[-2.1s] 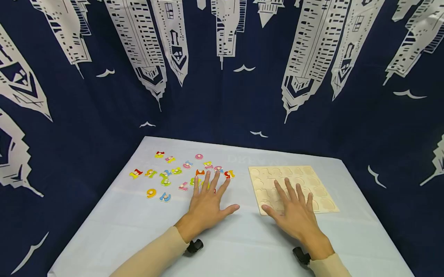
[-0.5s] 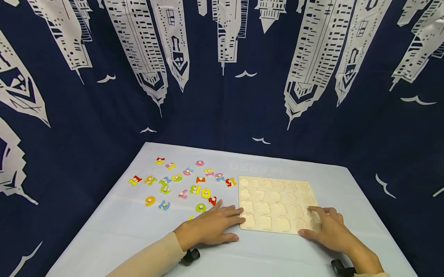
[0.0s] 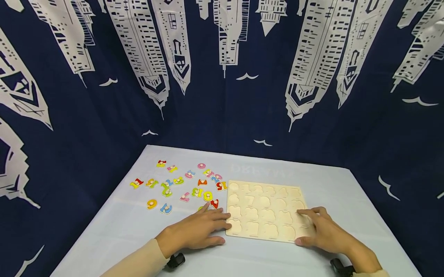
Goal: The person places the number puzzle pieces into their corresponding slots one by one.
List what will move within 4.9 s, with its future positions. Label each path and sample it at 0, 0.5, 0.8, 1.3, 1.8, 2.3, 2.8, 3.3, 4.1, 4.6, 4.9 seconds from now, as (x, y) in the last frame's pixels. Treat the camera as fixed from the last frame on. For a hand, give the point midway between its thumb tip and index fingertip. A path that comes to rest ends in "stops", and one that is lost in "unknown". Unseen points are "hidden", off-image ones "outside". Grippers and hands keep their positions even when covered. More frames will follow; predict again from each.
pink number 0 piece: (201, 165) (201, 165) (201, 165) (201, 165) (202, 168) (209, 168) (227, 181) (231, 187) stops
left hand: (233, 234) (223, 216) (212, 179) (208, 164) (207, 169) (213, 167) (233, 181) (237, 188) (228, 183) (210, 183) (205, 184)

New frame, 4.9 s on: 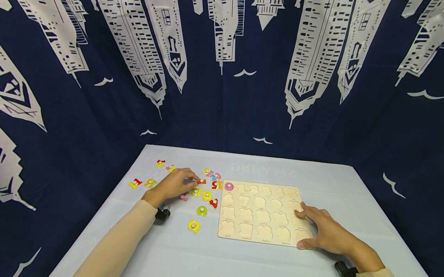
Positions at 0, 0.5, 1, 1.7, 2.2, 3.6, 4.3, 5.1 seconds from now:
orange number 1 piece: (202, 182) (203, 182) (203, 182) (228, 182) (239, 188) stops
left hand: (204, 183) (207, 182) (208, 182) (234, 181) (245, 187) (232, 181) (201, 176) (186, 185)

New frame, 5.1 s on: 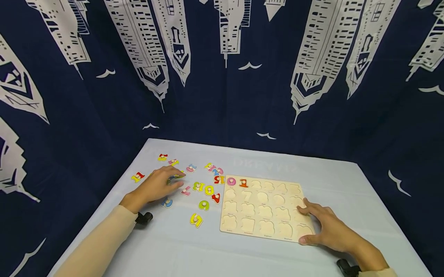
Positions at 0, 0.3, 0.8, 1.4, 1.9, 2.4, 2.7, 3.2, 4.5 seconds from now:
blue number 2 piece: (168, 202) (168, 202) (167, 203) (170, 204) (179, 199) (213, 190) (237, 186) (256, 187) (257, 186)
left hand: (188, 180) (182, 192) (173, 204) (177, 205) (186, 197) (220, 188) (242, 184) (262, 185) (263, 184)

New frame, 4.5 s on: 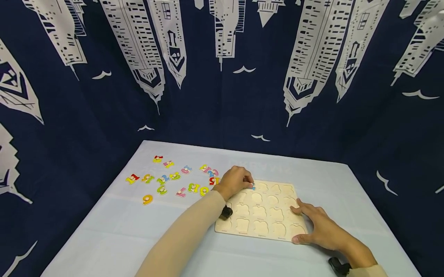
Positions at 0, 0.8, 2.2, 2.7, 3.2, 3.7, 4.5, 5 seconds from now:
green number 3 piece: (162, 190) (162, 190) (162, 191) (164, 194) (177, 188) (220, 182) (264, 189) (265, 188)
left hand: (257, 185) (240, 177) (170, 192) (171, 194) (183, 188) (225, 180) (269, 187) (270, 186)

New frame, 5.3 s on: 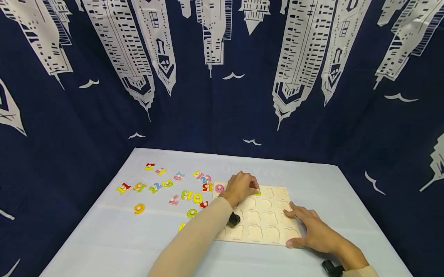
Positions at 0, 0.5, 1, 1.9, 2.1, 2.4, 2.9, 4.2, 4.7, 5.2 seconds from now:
red number 4 piece: (204, 205) (204, 205) (204, 205) (205, 206) (205, 207) (207, 204) (225, 194) (270, 191) stops
left hand: (263, 191) (250, 186) (224, 191) (212, 206) (212, 207) (213, 203) (229, 195) (275, 192) (275, 194) (264, 195)

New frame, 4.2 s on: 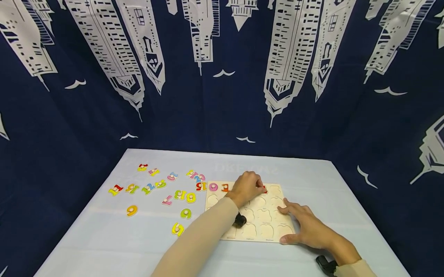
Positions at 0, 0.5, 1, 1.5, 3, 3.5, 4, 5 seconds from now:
yellow number 5 piece: (178, 229) (178, 229) (178, 229) (178, 229) (178, 229) (178, 229) (178, 228) (191, 221)
left hand: (268, 190) (268, 191) (257, 192) (228, 197) (178, 204) (182, 220) (184, 231) (198, 220)

